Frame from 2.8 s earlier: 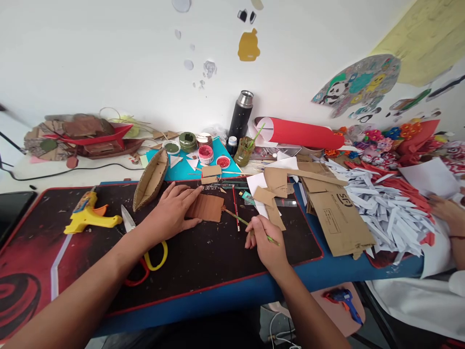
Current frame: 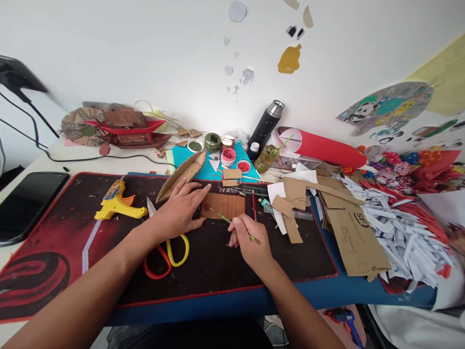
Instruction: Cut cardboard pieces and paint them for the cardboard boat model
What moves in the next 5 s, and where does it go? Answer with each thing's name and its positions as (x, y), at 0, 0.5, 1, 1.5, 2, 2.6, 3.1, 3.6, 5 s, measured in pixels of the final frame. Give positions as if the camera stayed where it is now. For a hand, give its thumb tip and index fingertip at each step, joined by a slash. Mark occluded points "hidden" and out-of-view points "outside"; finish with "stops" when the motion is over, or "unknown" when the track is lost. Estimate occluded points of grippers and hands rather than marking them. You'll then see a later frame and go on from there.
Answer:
green paintbrush with brown-stained tip: (232, 224) (238, 221) (231, 216) (234, 225) (243, 233) (255, 235) (250, 232) (264, 234) (243, 211)
right hand: (235, 217)/(229, 232) (240, 213)/(234, 228) (233, 209)/(227, 225) (239, 217)/(233, 234) (247, 224)/(240, 242) (262, 225)/(253, 243) (256, 222)/(248, 239) (272, 223)/(262, 240) (245, 205)/(239, 219)

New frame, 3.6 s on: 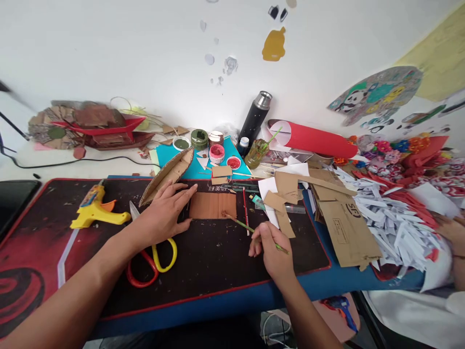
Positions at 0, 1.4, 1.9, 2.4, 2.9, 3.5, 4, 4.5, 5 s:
green paintbrush with brown-stained tip: (254, 233) (233, 210) (251, 224) (256, 213) (265, 236) (256, 240) (266, 240) (253, 238) (236, 227)
right hand: (262, 221)/(253, 239) (234, 204)/(229, 218) (257, 217)/(249, 232) (261, 208)/(252, 221) (271, 229)/(262, 246) (262, 233)/(252, 251) (273, 232)/(264, 249) (256, 232)/(248, 248) (240, 222)/(232, 237)

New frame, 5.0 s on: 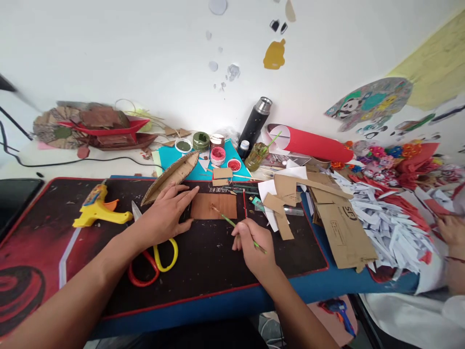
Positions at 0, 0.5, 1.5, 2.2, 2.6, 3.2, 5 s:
green paintbrush with brown-stained tip: (237, 227) (255, 227) (261, 233) (268, 235) (268, 235) (267, 236) (262, 235)
brown painted cardboard rectangle: (214, 207) (214, 207) (214, 207) (214, 207) (216, 207) (178, 173) (128, 161)
left hand: (191, 217)/(200, 188) (191, 216)/(200, 188) (190, 216)/(202, 188) (199, 220)/(206, 187) (210, 221)/(213, 192) (172, 192)/(168, 160) unknown
right hand: (240, 222)/(233, 238) (260, 221)/(250, 236) (271, 224)/(260, 239) (283, 224)/(269, 240) (284, 225)/(269, 241) (282, 225)/(271, 243) (276, 224)/(263, 240)

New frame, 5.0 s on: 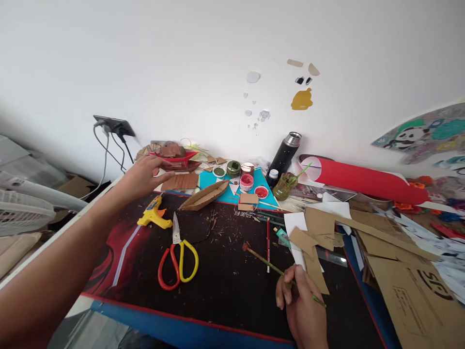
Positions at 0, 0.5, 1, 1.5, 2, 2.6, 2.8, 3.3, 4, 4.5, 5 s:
green paintbrush with brown-stained tip: (282, 273) (280, 272) (312, 221) (296, 191) (291, 196) (293, 193) (291, 192) (292, 191) stops
right hand: (299, 265)/(284, 282) (299, 265)/(285, 282) (306, 213)/(296, 219) (290, 187)/(283, 188) (284, 196)/(280, 188) (290, 198)/(285, 183) (292, 200)/(289, 182) (294, 204)/(291, 188) (301, 171)/(297, 174) (293, 165)/(293, 168) (292, 164)/(289, 169)

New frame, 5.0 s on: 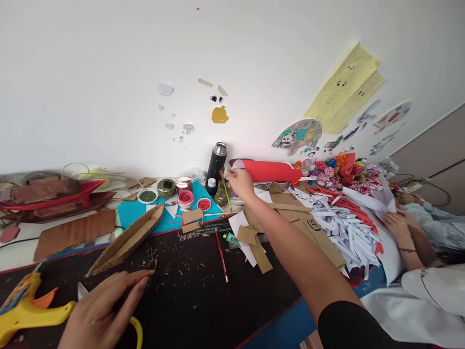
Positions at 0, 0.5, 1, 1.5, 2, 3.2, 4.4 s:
light green paintbrush: (230, 174) (230, 172) (239, 172) (239, 176) (239, 178) (238, 184) (245, 187)
left hand: (143, 290)/(149, 278) (152, 289)/(159, 276) (150, 290)/(157, 277) (178, 263)/(184, 260) (202, 211)/(201, 190) (219, 194)/(221, 185) (224, 193)/(222, 182)
right hand: (225, 170)/(224, 175) (225, 171)/(225, 175) (237, 172)/(235, 177) (234, 170)/(234, 179) (234, 174)/(232, 183) (237, 177)/(232, 186) (246, 180)/(237, 190)

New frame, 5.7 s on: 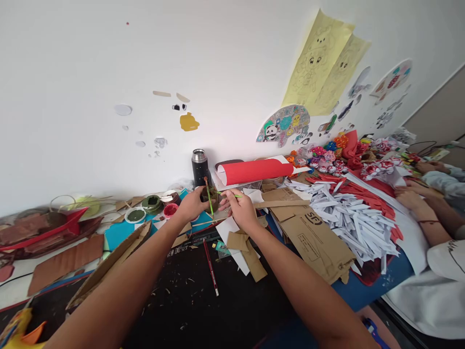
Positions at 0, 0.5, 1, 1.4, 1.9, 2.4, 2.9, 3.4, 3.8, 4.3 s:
right hand: (226, 189)/(221, 196) (228, 189)/(221, 199) (224, 194)/(219, 198) (224, 196)/(217, 199) (225, 199)/(218, 200) (223, 194)/(218, 197) (224, 204)/(216, 204) (221, 197)/(216, 200) (226, 190)/(220, 195) (226, 186)/(220, 197)

